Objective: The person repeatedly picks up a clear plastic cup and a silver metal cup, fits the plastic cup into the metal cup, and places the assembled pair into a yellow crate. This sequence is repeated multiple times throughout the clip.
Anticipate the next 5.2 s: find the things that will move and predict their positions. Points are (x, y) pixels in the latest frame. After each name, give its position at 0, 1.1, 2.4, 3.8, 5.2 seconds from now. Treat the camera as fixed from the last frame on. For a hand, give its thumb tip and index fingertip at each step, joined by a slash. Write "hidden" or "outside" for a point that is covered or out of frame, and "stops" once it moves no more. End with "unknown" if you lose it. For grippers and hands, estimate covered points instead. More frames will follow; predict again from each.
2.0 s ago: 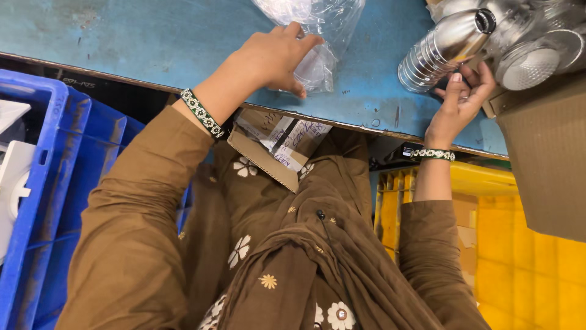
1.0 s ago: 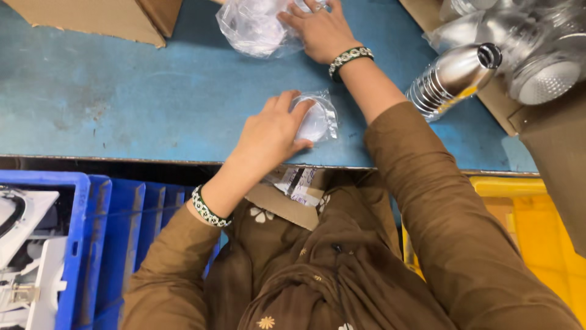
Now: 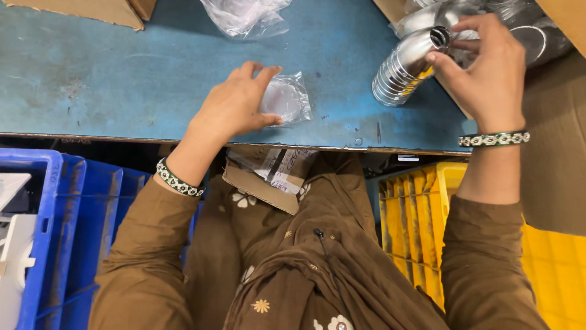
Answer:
silver metal cup: (422, 48) (378, 132) (332, 174) (328, 180) (320, 182)
clear plastic disc: hidden (311, 164) (320, 178) (330, 189) (321, 192)
left hand: (276, 122)/(275, 68) (301, 170)/(313, 129) (320, 205)/(325, 164) (322, 194)/(321, 162) (318, 195)/(321, 177)
right hand: (434, 60)/(460, 32) (397, 139)/(401, 139) (343, 188)/(345, 187) (333, 185)/(334, 176) (326, 190)/(331, 179)

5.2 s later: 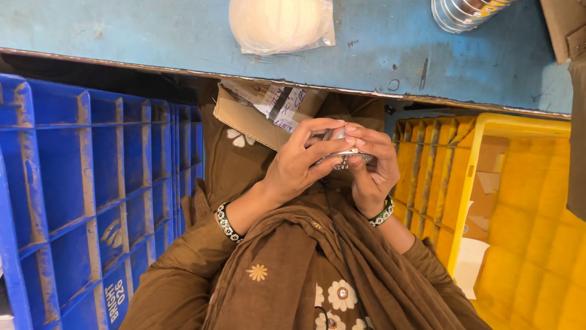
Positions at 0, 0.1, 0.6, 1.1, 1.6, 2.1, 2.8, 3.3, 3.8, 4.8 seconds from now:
silver metal cup: (345, 148) (347, 148) (509, 205) hidden hidden hidden hidden hidden hidden hidden
clear plastic disc: (344, 159) (346, 159) (507, 203) hidden hidden hidden hidden hidden hidden hidden
silver metal cup: hidden hidden hidden hidden outside outside (444, 131) (403, 131) (375, 141) (366, 152)
clear plastic disc: hidden hidden hidden hidden hidden (318, 5) (360, 148) (340, 132) (358, 144) (349, 151)
left hand: (338, 161)/(347, 142) (339, 159)/(347, 140) (372, 164)/(380, 147) (333, 93)/(334, 55) (312, 51)/outside (321, 54)/outside (355, 160)/(354, 120) (347, 167)/(354, 99) (354, 182)/(365, 120) (346, 187)/(365, 130)
right hand: (351, 158)/(359, 143) (353, 155)/(358, 140) (519, 208)/(534, 206) (490, 200)/(490, 203) outside outside (476, 144)/(436, 144) (425, 154)/(421, 134) (381, 165)/(391, 152) (369, 174)/(377, 163)

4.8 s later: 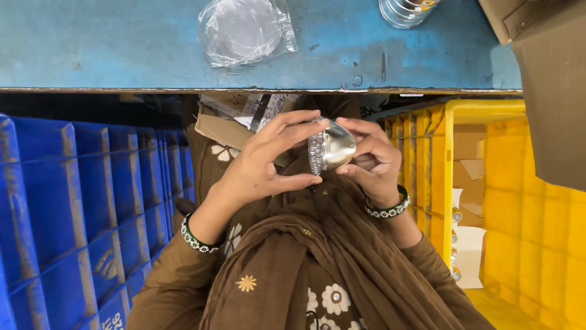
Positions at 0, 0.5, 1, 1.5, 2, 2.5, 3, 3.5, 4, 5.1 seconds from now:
silver metal cup: (331, 147) (320, 139) (317, 149) (319, 153) (316, 163) (322, 161) (302, 148) (314, 143) (312, 143) (321, 153)
clear plastic disc: (316, 148) (314, 140) (316, 158) (320, 159) (318, 171) (323, 168) (300, 151) (306, 146) (306, 146) (320, 155)
left hand: (317, 182)/(323, 124) (316, 171)/(324, 124) (323, 173)/(310, 126) (317, 164)/(313, 133) (319, 173)/(316, 142) (321, 167)/(318, 141) (304, 148)/(298, 119) (317, 170)/(305, 123) (316, 173)/(309, 125) (319, 164)/(307, 131)
right hand: (340, 168)/(346, 157) (338, 169)/(358, 128) (316, 157)/(322, 136) (335, 155)/(340, 134) (322, 163)/(328, 149) (326, 158)/(330, 142) (327, 143)/(307, 114) (326, 156)/(329, 120) (326, 156)/(325, 120) (332, 148)/(323, 133)

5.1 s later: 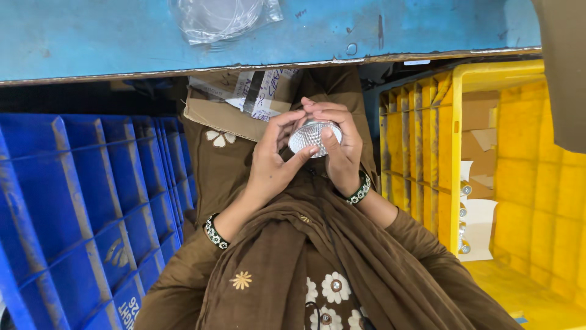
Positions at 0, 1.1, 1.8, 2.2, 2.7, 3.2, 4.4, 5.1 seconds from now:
silver metal cup: (315, 138) (315, 148) (291, 116) (307, 127) (460, 133) hidden hidden hidden
clear plastic disc: (315, 139) (316, 153) (290, 114) (307, 124) (456, 136) hidden hidden hidden
silver metal cup: hidden hidden hidden hidden hidden hidden outside (400, 24)
clear plastic disc: hidden hidden hidden hidden hidden hidden outside (290, 106)
left hand: (315, 149)/(300, 114) (316, 149)/(309, 121) (270, 114)/(294, 108) (288, 120)/(307, 121) (320, 145)/(320, 123) (220, 13)/outside (247, 42)/outside (307, 147)/(296, 64)
right hand: (325, 132)/(316, 115) (320, 141)/(319, 129) (326, 126)/(316, 109) (298, 153)/(303, 135) (446, 139)/(469, 134) (469, 183)/(473, 185) outside (408, 56)/(432, 39)

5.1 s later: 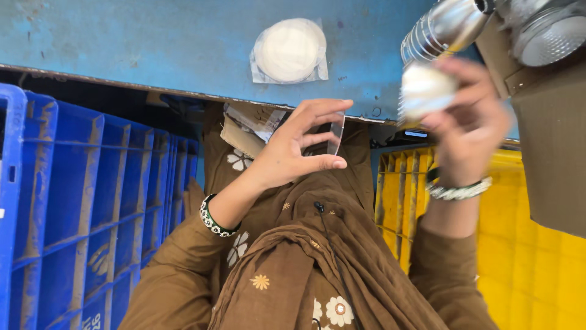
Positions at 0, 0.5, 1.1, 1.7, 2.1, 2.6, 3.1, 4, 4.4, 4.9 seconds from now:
silver metal cup: (427, 93) (362, 141) (369, 152) (354, 157) (350, 159) (357, 163) (342, 159) (347, 171) (351, 161) (339, 161)
clear plastic disc: (336, 134) (340, 145) (328, 157) (338, 160) (337, 161) (343, 164) (333, 160) (349, 178) (350, 166) (341, 170)
left hand: (342, 168)/(348, 104) (336, 174)/(339, 121) (321, 163)/(333, 125) (345, 195)/(344, 148) (344, 195)/(344, 152) (348, 194)/(348, 154) (339, 188)/(341, 154) (339, 181)/(343, 148) (340, 173)/(335, 143) (341, 177)/(347, 156)
right hand: (431, 115)/(447, 107) (363, 164)/(375, 155) (393, 161)/(385, 154) (365, 172)/(366, 167) (363, 172)/(363, 167) (370, 175)/(369, 170) (358, 174)/(362, 142) (346, 172)/(350, 160) (372, 161)/(367, 147) (349, 174)/(357, 162)

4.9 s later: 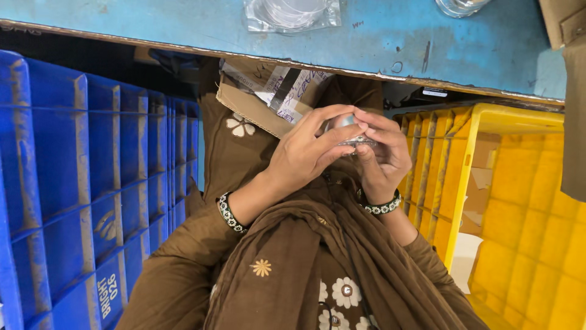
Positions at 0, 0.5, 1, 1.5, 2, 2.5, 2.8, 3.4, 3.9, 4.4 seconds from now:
silver metal cup: (349, 132) (368, 147) (488, 197) hidden hidden hidden hidden hidden hidden hidden
clear plastic disc: (351, 142) (367, 154) (489, 195) hidden hidden hidden hidden hidden hidden hidden
silver metal cup: outside outside outside outside outside outside outside outside outside (408, 140)
clear plastic disc: hidden hidden hidden hidden hidden hidden hidden outside outside (336, 116)
left hand: (350, 151)/(359, 126) (364, 156)/(362, 105) (348, 120)/(356, 104) (349, 116)/(355, 102) (317, 48)/outside (303, 23)/outside (314, 24)/outside (312, 17)/outside (309, 55)/outside (303, 106)/(328, 87)
right hand: (359, 147)/(370, 133) (377, 151)/(379, 126) (501, 193)/(507, 197) (434, 215)/(437, 218) (508, 178)/(498, 190) outside outside unknown

